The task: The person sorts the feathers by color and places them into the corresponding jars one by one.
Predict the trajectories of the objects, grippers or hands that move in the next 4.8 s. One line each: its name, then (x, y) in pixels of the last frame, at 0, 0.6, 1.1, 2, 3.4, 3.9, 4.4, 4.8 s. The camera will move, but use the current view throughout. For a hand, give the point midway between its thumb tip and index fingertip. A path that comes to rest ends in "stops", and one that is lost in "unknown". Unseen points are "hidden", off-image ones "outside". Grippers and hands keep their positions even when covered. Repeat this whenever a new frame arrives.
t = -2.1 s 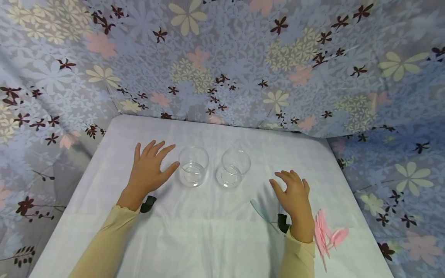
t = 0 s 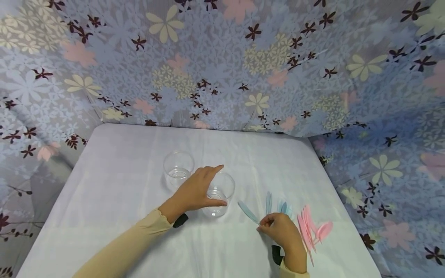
light blue feather: (250, 214) (247, 215) (248, 214) (245, 194) (218, 195) (212, 198) stops
left hand: (230, 183) (224, 192) stops
right hand: (265, 226) (263, 226) (264, 225) (265, 202) (233, 196) (225, 196) stops

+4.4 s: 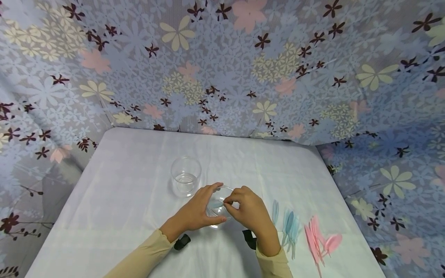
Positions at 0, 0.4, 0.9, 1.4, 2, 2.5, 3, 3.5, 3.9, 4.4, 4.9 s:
right hand: (230, 203) (230, 203) (230, 203) (231, 202) (272, 208) (282, 225) (278, 231) (278, 231) (279, 232) (278, 231) (282, 231)

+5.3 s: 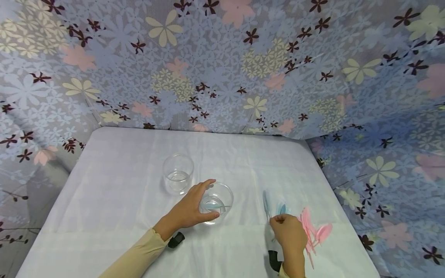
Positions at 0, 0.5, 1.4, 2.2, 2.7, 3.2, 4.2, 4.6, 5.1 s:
light blue feather: (266, 204) (267, 204) (263, 203) (255, 194) (247, 194) (241, 192) (224, 200) (220, 197) (213, 199)
right hand: (278, 220) (278, 218) (280, 216) (273, 202) (269, 203) (263, 202) (246, 202) (239, 200) (228, 199)

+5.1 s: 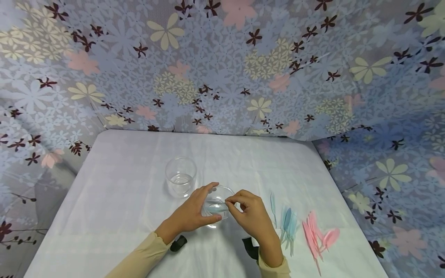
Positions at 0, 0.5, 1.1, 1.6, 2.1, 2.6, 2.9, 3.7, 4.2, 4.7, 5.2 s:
right hand: (231, 202) (226, 202) (226, 201) (226, 201) (252, 194) (281, 215) (283, 217) (280, 220) (280, 222) stops

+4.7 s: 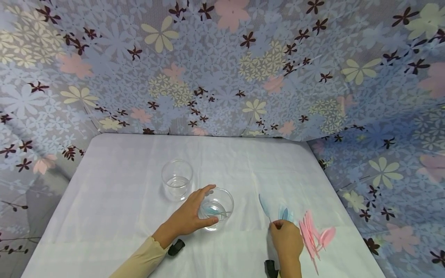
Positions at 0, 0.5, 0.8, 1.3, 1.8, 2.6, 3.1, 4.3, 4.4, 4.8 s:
light blue feather: (264, 207) (262, 208) (264, 207) (266, 203) (267, 198) (237, 196) (223, 206) (212, 210) stops
right hand: (278, 225) (278, 226) (279, 223) (277, 217) (278, 208) (260, 204) (247, 207) (224, 206) stops

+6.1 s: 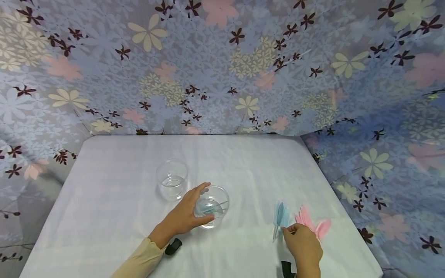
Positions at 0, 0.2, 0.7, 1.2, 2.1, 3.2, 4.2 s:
light blue feather: (286, 220) (286, 220) (285, 220) (285, 220) (284, 220) (277, 195) (237, 194)
right hand: (289, 231) (290, 233) (289, 236) (287, 237) (286, 239) (289, 212) (258, 202)

